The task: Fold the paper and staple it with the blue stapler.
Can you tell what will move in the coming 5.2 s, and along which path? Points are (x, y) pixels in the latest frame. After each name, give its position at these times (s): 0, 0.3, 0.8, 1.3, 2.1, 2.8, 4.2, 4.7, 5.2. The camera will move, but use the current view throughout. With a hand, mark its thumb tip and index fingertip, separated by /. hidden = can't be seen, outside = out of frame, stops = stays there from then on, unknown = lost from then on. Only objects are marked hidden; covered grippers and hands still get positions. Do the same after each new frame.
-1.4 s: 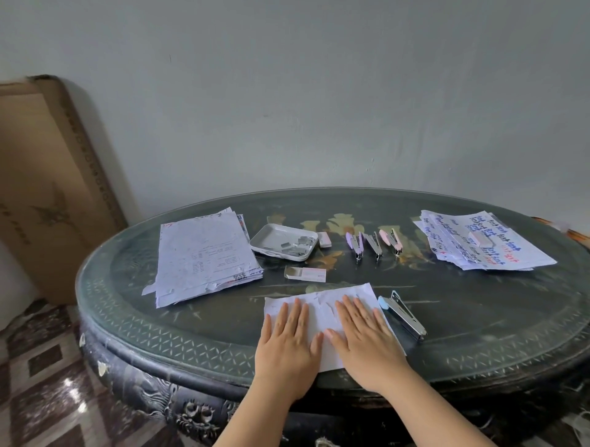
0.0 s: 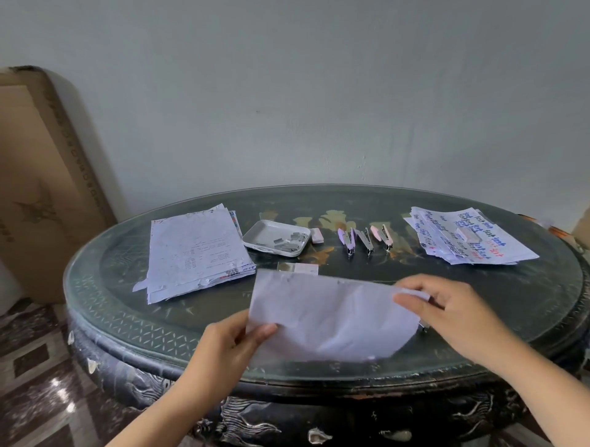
folded white paper: (332, 316) (326, 318) (324, 295) (323, 305) (334, 319) (325, 313) (319, 311) (323, 316) (315, 313)
blue stapler: (423, 326) (423, 326) (404, 299) (349, 194) (290, 261) (296, 259) (374, 257) (379, 261) (375, 263)
left hand: (274, 326)/(276, 342) (272, 305)/(280, 303) (274, 294)/(282, 292) (272, 299)/(278, 303) (283, 307)/(291, 303) (275, 303)/(283, 302) (268, 301)/(276, 301) (271, 304)/(280, 302) (264, 304)/(273, 301)
right hand: (396, 301)/(387, 302) (373, 277)/(367, 278) (388, 307)/(401, 292) (335, 204)/(334, 203) (285, 283)/(283, 260) (291, 281)/(286, 260) (370, 281)/(363, 265) (373, 283)/(373, 267) (366, 277)/(363, 269)

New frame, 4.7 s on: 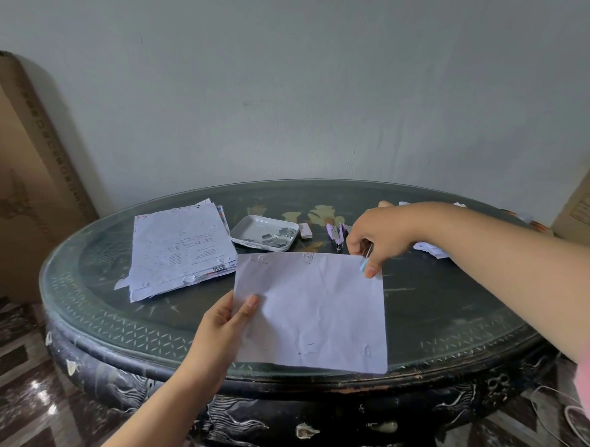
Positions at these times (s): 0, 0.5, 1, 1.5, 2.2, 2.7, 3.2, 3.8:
folded white paper: (311, 312) (303, 308) (291, 307) (304, 316) (479, 242) (497, 232) (476, 229) (464, 222)
blue stapler: (367, 255) (362, 258) (372, 292) (380, 307) (380, 307) hidden hidden hidden
small staple box: (454, 229) (454, 229) (454, 229) (454, 229) hidden hidden (470, 210) (468, 222)
left hand: (258, 300)/(267, 298) (251, 300)/(260, 297) (242, 301)/(249, 302) (257, 303)/(254, 320) (401, 228)/(391, 222) (459, 235)/(445, 216) (468, 217)/(456, 205) (441, 224)/(429, 207)
right hand: (361, 277)/(361, 261) (353, 272)/(351, 264) (371, 297)/(372, 286) (379, 264)/(369, 278) (520, 249)/(519, 239) (541, 235)/(544, 223) (499, 223)/(509, 217) (479, 231)/(483, 223)

